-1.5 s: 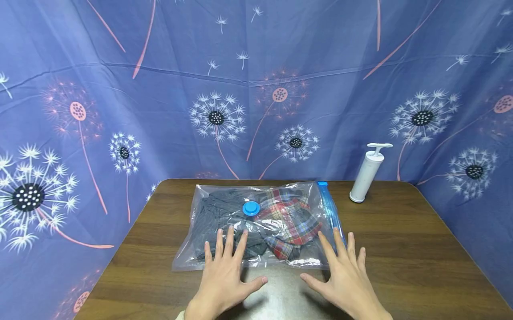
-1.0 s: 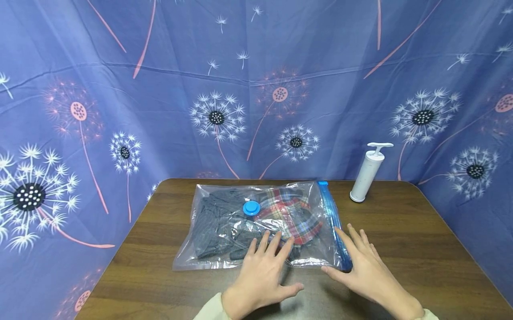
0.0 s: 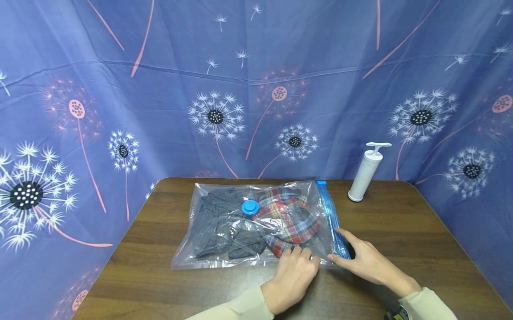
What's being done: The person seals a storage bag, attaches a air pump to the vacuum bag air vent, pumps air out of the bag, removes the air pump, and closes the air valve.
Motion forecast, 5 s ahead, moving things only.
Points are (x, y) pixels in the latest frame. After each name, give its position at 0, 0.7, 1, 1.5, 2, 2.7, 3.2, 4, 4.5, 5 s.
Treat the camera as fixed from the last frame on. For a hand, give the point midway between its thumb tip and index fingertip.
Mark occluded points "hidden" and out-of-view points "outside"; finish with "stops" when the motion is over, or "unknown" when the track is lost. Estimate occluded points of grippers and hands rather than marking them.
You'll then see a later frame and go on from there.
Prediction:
clear vacuum storage bag with clothes: (260, 224) (258, 224) (257, 224) (249, 231) (243, 238) stops
blue sealing slider clip: (321, 182) (325, 187) (328, 195) (328, 213) (323, 233) (323, 235) (324, 235) (322, 234) stops
round blue valve cap: (250, 207) (248, 206) (247, 204) (239, 205) (231, 209) stops
left hand: (315, 270) (302, 274) (293, 277) (265, 291) (240, 303) (241, 304) (244, 303) (254, 293) (296, 255) (327, 243)
right hand: (339, 243) (340, 246) (338, 247) (338, 244) (334, 237) (327, 235) (329, 239) (330, 234) stops

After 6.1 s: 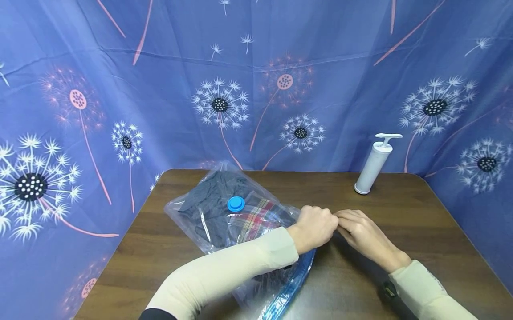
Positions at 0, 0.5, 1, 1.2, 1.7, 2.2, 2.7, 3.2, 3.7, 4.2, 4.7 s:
left hand: (335, 229) (336, 230) (337, 232) (336, 235) (338, 239) (335, 237) (334, 241) (327, 245) (323, 245) stops
right hand: (341, 227) (342, 226) (347, 225) (346, 226) (336, 229) (340, 229) (341, 232) (342, 232) (329, 231) stops

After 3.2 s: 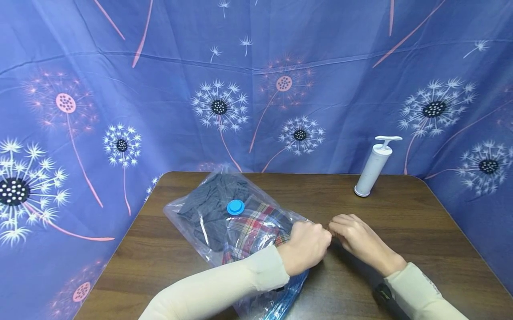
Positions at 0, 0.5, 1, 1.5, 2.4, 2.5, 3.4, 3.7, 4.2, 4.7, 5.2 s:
left hand: (328, 248) (324, 248) (328, 250) (324, 251) (320, 263) (319, 263) (317, 265) (317, 265) (315, 267) (314, 266) (313, 270)
right hand: (343, 235) (330, 234) (329, 238) stops

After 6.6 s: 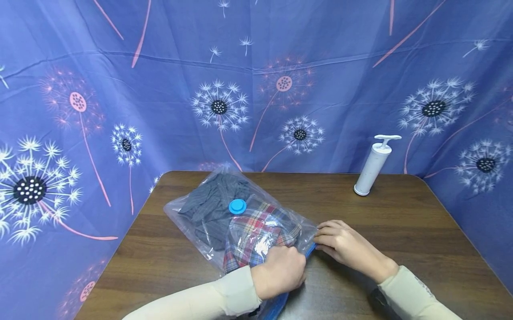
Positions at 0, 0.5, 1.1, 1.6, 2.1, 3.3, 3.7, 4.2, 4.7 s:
clear vacuum storage bag with clothes: (246, 236) (246, 236) (246, 236) (246, 236) (247, 234) (254, 229) stops
round blue valve cap: (237, 206) (237, 206) (237, 206) (237, 206) (237, 206) (245, 201) stops
left hand: (303, 274) (305, 273) (302, 277) (298, 282) (298, 289) (292, 304) (293, 307) (300, 315) (272, 296)
right hand: (319, 247) (313, 255) (314, 255) (314, 254) (316, 252) (329, 237) (331, 235) (334, 234) (329, 252)

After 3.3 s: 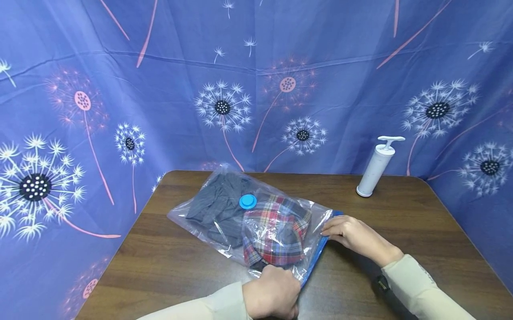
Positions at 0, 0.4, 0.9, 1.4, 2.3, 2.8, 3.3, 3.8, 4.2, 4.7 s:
clear vacuum storage bag with clothes: (256, 229) (258, 228) (259, 228) (260, 227) (261, 226) (262, 224) (270, 220) (277, 225) stops
blue sealing slider clip: hidden hidden (301, 304) (308, 310) (307, 311) (314, 305) hidden hidden hidden hidden
round blue valve cap: (248, 201) (250, 201) (250, 201) (250, 201) (251, 200) (252, 201) (260, 203) (266, 208) stops
left hand: (294, 305) (295, 308) (303, 316) (274, 296) (208, 211) (211, 219) (222, 242) (229, 256) (240, 236) (255, 211)
right hand: (332, 238) (333, 236) (337, 235) (332, 253) (295, 278) (302, 273) (329, 257) (339, 261) (337, 257) (336, 258)

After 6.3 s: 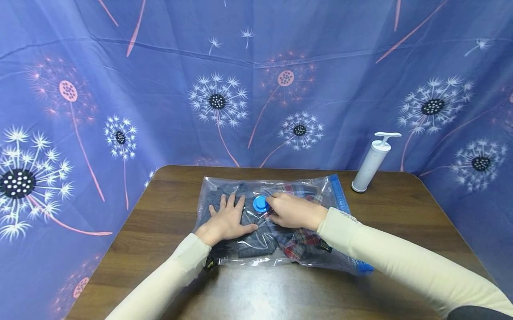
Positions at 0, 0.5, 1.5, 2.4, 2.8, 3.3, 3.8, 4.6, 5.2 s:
right hand: (273, 211) (260, 204) (261, 205) (261, 209) (261, 205) (266, 206) (265, 203) (267, 200) (264, 207)

